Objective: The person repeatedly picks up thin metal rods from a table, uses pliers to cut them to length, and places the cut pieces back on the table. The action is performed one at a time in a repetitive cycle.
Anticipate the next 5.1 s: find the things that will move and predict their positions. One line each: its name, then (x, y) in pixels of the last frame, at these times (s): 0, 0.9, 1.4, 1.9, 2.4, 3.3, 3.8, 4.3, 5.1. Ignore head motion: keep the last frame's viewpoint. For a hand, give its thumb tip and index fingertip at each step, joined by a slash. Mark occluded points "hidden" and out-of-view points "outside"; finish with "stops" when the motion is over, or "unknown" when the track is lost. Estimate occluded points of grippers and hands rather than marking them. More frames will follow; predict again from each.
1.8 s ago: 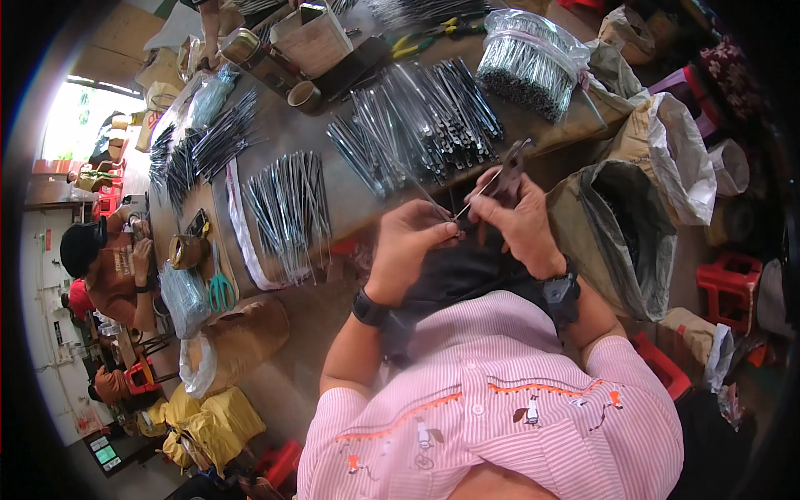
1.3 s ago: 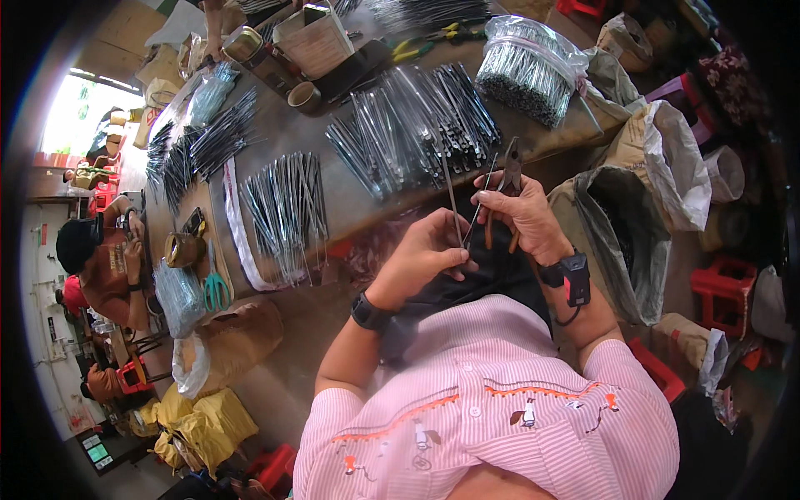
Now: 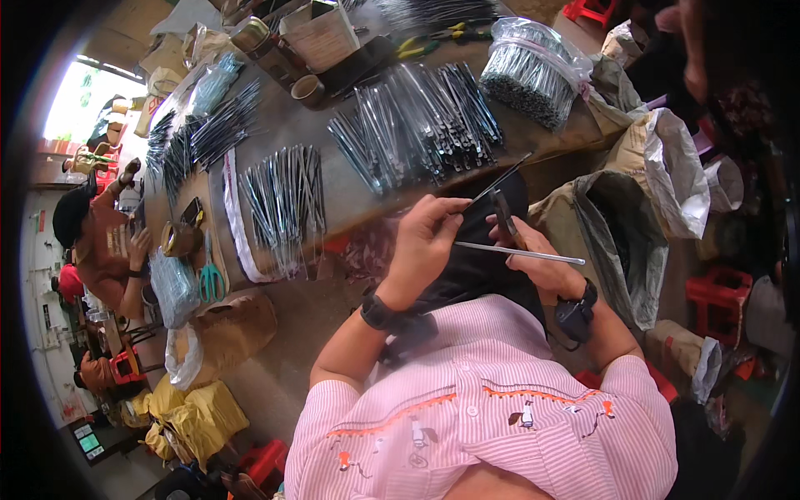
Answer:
brown-handled pliers: (504, 217) (498, 215) (477, 211) (493, 192) (495, 203) (581, 157) (585, 126) (579, 127) (579, 155)
flat metal rib with hinged link: (519, 252) (494, 188) (456, 185) (296, 186) hidden hidden hidden hidden hidden
thin metal rod: (500, 180) (486, 185) (449, 186) hidden hidden hidden hidden hidden hidden
flat metal rib with hinged link: hidden hidden hidden hidden hidden (343, 186) (347, 187) (341, 196) (398, 200)
thin metal rod: hidden hidden hidden hidden hidden hidden hidden (573, 103) (570, 133)
left hand: (458, 219)/(466, 204) (457, 237)/(444, 202) (415, 238)/(407, 212) (303, 217)/(296, 214) (380, 198)/(357, 189) (341, 228)/(338, 221) (355, 233)/(352, 223) (356, 242)/(350, 232) (411, 242)/(409, 234)
right hand: (511, 260)/(493, 223) (512, 238)/(505, 223) (488, 231)/(481, 218) (502, 227)/(482, 207) (502, 231)/(480, 212) (577, 157)/(573, 148) (563, 136)/(566, 133) (577, 118)/(572, 115) (571, 146)/(567, 147)

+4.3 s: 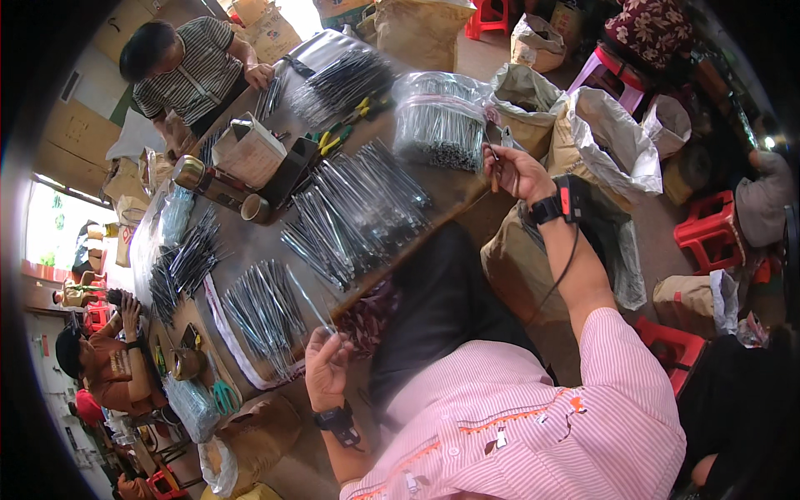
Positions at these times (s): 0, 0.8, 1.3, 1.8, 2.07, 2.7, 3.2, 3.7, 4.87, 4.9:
brown-handled pliers: (499, 155) (506, 182) (450, 234) (451, 234) (448, 241) (432, 251) (439, 238) (437, 240) (448, 270) (447, 270)
flat metal rib with hinged link: (309, 300) (356, 290) (386, 269) (373, 279) (367, 276) (370, 280) (394, 264) (386, 278) (469, 285) (468, 285)
thin metal rod: (485, 135) (490, 166) (437, 233) (441, 235) (442, 239) (426, 241) (424, 267) (424, 263) (434, 239) (433, 239)
left hand: (334, 335)/(327, 328) (379, 323)/(375, 316) (413, 302)/(406, 293) (405, 299)/(395, 293) (404, 297)/(397, 289) (402, 298)/(396, 290) (428, 316)/(423, 299) (397, 283)/(411, 288) (407, 286)/(411, 269) (408, 286)/(411, 269)
right hand: (494, 147)/(489, 147) (495, 177)/(492, 179) (431, 251)/(433, 238) (424, 254)/(428, 243) (420, 264)/(424, 253) (410, 272)/(413, 260) (426, 258)/(423, 248) (422, 262)/(421, 253) (476, 294)/(444, 263) (476, 292)/(444, 262)

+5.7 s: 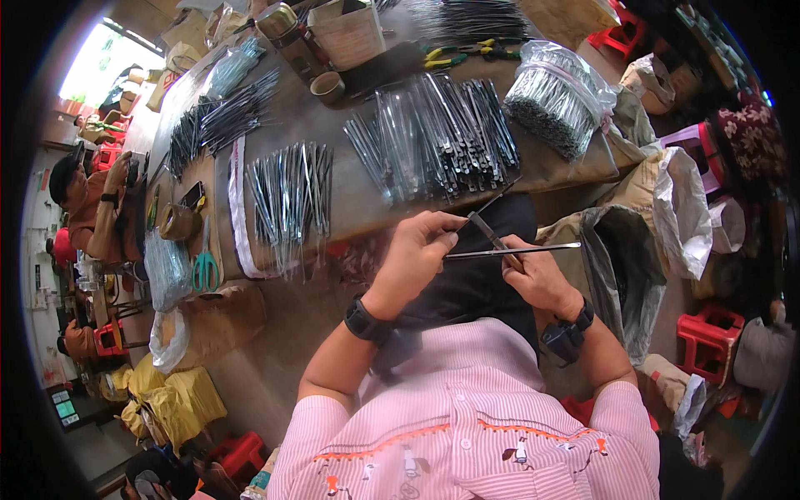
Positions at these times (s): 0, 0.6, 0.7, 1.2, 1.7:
brown-handled pliers: (492, 237) (484, 233) (476, 227) (452, 221) (465, 225)
flat metal rib with hinged link: (512, 251) (461, 207) (460, 204) (378, 191) (291, 182)
thin metal rod: (491, 201) (454, 209) (452, 207) (410, 204) hidden
left hand: (455, 236)/(466, 221) (430, 247)/(425, 226) (416, 250)/(413, 228) (358, 234)/(357, 231) (271, 224)/(268, 225)
right hand: (510, 268)/(501, 252) (496, 257)/(488, 245) (486, 256)/(480, 243) (465, 252)/(457, 239) (478, 256)/(463, 239)

